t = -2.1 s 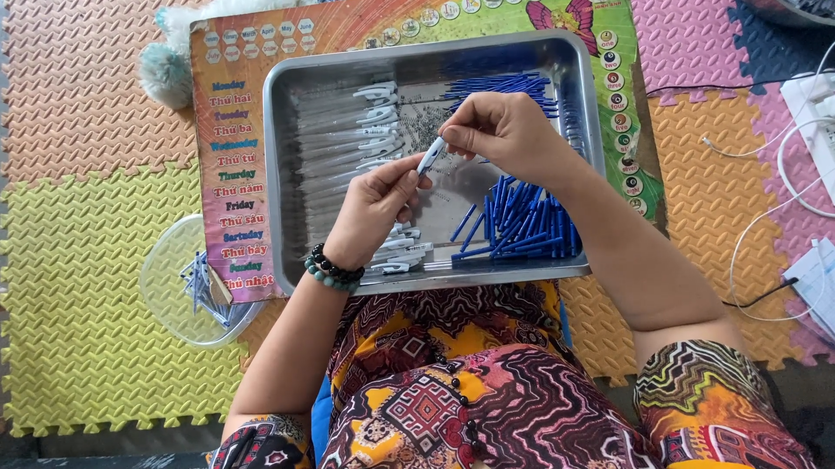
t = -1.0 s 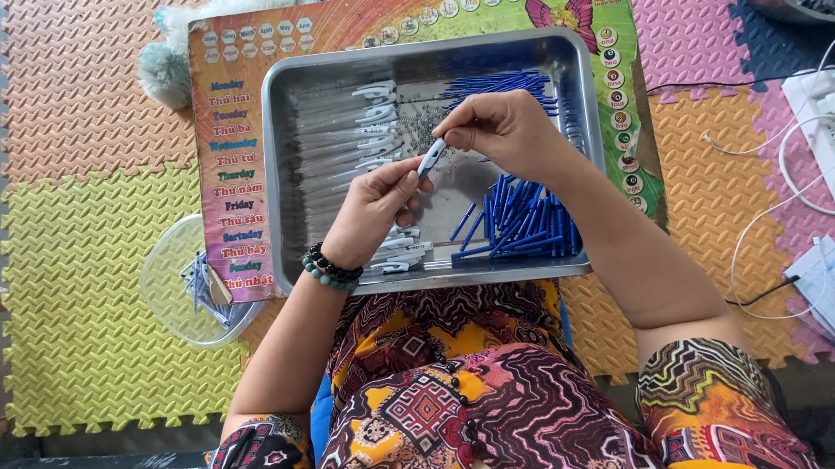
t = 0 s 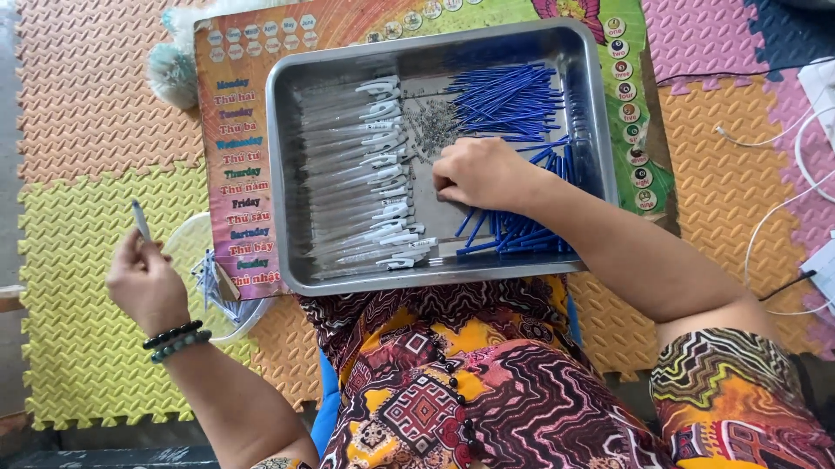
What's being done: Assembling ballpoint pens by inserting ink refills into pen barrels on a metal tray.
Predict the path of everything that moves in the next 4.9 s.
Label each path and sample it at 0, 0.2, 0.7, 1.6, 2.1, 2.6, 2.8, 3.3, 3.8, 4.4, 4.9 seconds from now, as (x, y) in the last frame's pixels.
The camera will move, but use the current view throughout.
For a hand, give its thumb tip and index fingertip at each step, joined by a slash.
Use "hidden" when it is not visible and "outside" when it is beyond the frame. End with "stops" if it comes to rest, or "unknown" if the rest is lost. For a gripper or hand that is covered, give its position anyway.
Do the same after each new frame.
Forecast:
clear pen barrel with white clip: hidden hidden hidden (429, 155) (409, 141) (415, 144) (420, 147) (431, 155) (408, 137) (401, 132) (394, 129)
thin blue ink refill: hidden hidden hidden hidden (502, 158) (454, 114) (453, 116) hidden hidden hidden hidden
bunch of blue plastic pen tubes: (524, 227) (524, 227) (524, 227) (524, 227) (524, 227) (524, 227) (524, 227) (524, 227) (524, 227) (503, 209) (471, 174)
left hand: (148, 244)/(141, 226) (171, 253)/(146, 242) (367, 185)/(369, 171) (418, 174)/(429, 157) (395, 159)/(409, 145) (404, 164)/(415, 148) (405, 164)/(416, 151) (416, 172)/(428, 156) (395, 154)/(405, 134) (388, 151)/(398, 133) (381, 148)/(391, 129)
right hand: (439, 197)/(444, 189) (439, 184)/(447, 180) (456, 126)/(446, 114) (445, 128)/(447, 122) (515, 158)/(517, 155) (467, 111)/(462, 103) (465, 112)/(461, 103) (449, 123)/(452, 122) (474, 141)/(461, 114) (529, 244)/(511, 186) (514, 184)/(521, 171)

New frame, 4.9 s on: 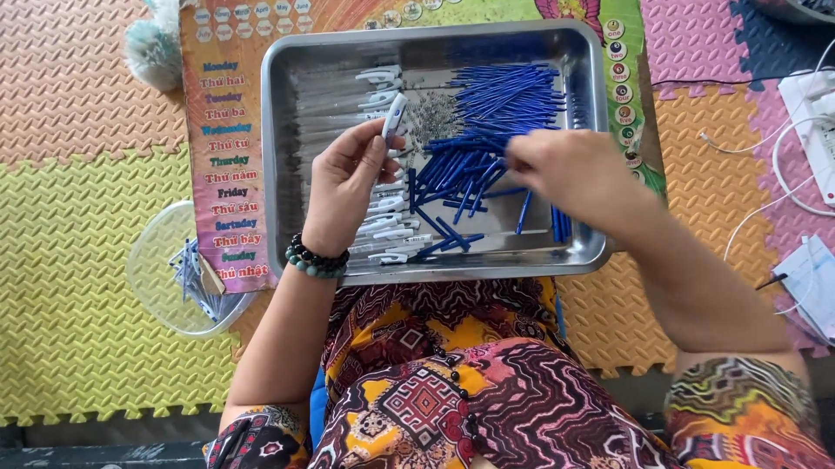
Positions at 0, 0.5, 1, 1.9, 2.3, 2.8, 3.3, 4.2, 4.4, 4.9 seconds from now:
clear pen barrel with white clip: (393, 120) (398, 120) (393, 118) (389, 119) (413, 132) (412, 133) (413, 133) (405, 127) stops
blue plastic pen tube: hidden hidden hidden (418, 87) (434, 102) (435, 81) (432, 88) (422, 95) (418, 98) hidden
left hand: (379, 139)/(389, 120) (384, 139)/(394, 121) (383, 141)/(390, 117) (381, 144)/(389, 118) (402, 157)/(408, 131) (404, 161)/(411, 131) (404, 162)/(412, 133) (397, 156)/(403, 126) stops
right hand: (511, 181)/(518, 168) (510, 217)/(505, 197) (440, 241)/(441, 233) (430, 86)/(416, 79) (434, 95)/(425, 85) (434, 78)/(434, 51) (432, 82)/(433, 68) (430, 81)/(419, 78) (427, 97)/(413, 91) (420, 105)/(426, 115)

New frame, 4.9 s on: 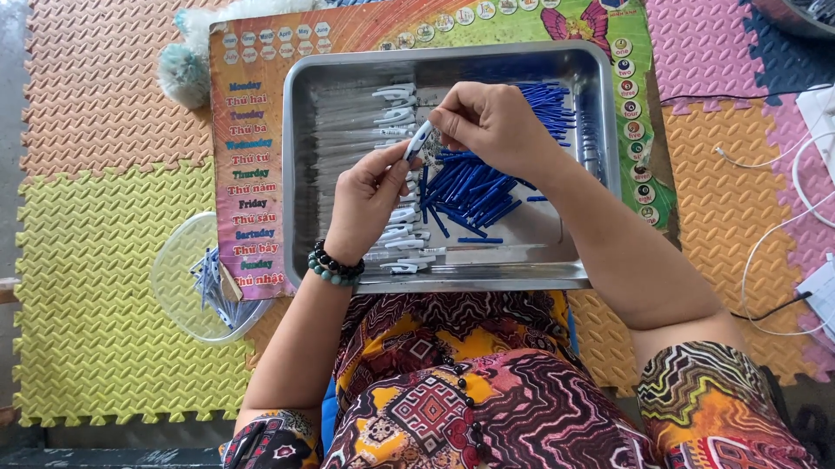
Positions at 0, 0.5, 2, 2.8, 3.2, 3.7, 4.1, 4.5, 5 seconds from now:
clear pen barrel with white clip: hidden hidden hidden (430, 144) (421, 138) (419, 142) (425, 146) (439, 160) (428, 160)
thin blue ink refill: hidden hidden hidden hidden hidden (462, 89) (456, 107) (453, 129) hidden
left hand: (406, 167)/(413, 144) (406, 168)/(415, 144) (341, 147)/(372, 116) (428, 171)/(425, 151) (416, 167)/(416, 138) (411, 168)/(415, 138) (415, 171)/(424, 144) (429, 187)/(440, 159) (424, 177)/(434, 149)
right hand: (431, 120)/(437, 130) (437, 117)/(427, 116) (458, 103)/(448, 100) (438, 117)/(440, 108) (522, 115)/(512, 108) (487, 77)/(482, 69) (482, 84)/(473, 81) (460, 124)/(436, 113) (465, 142)/(466, 143)

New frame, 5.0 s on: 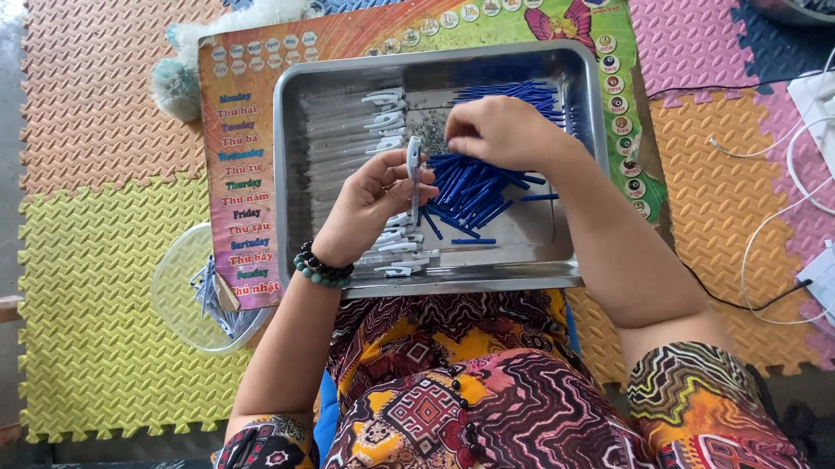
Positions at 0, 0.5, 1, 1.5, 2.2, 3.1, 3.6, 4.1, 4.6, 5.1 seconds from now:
clear pen barrel with white clip: (414, 163) (420, 158) (424, 158) (422, 157) (418, 152) (424, 158) (426, 164) (427, 162) (164, 198) hidden
blue plastic pen tube: hidden (438, 129) (447, 114) (441, 118) (430, 128) hidden hidden hidden hidden hidden
left hand: (410, 180)/(419, 152) (412, 184)/(423, 155) (412, 185)/(424, 157) (409, 183)/(422, 155) (405, 182)/(417, 151) (412, 186)/(418, 159) (415, 190)/(420, 162) (415, 190)/(422, 162) (177, 218)/(165, 203) (241, 183)/(249, 162)
right hand: (451, 143)/(452, 144) (437, 120)/(442, 129) (435, 120)/(438, 108) (442, 99)/(444, 104) (432, 121)/(437, 131) (434, 118)/(444, 138) (438, 117)/(451, 147) (434, 115)/(452, 154) (440, 132)/(440, 132) (433, 149)/(439, 146)

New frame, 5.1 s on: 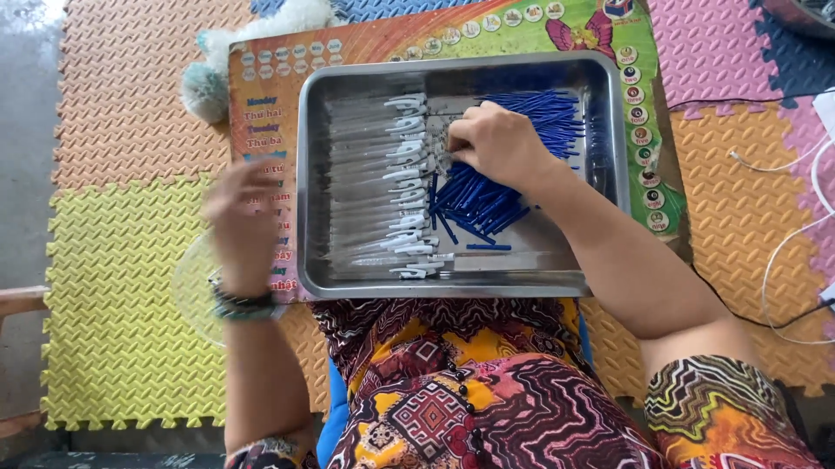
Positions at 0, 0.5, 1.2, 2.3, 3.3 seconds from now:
left hand: (266, 183)/(275, 162) (391, 184)/(390, 178) (393, 176)/(391, 178) (435, 178)/(444, 150) (425, 172)/(427, 144)
right hand: (451, 155)/(457, 152) (457, 128)/(457, 124) (458, 108)/(465, 100) (447, 123)/(454, 117) (513, 129)/(507, 114)

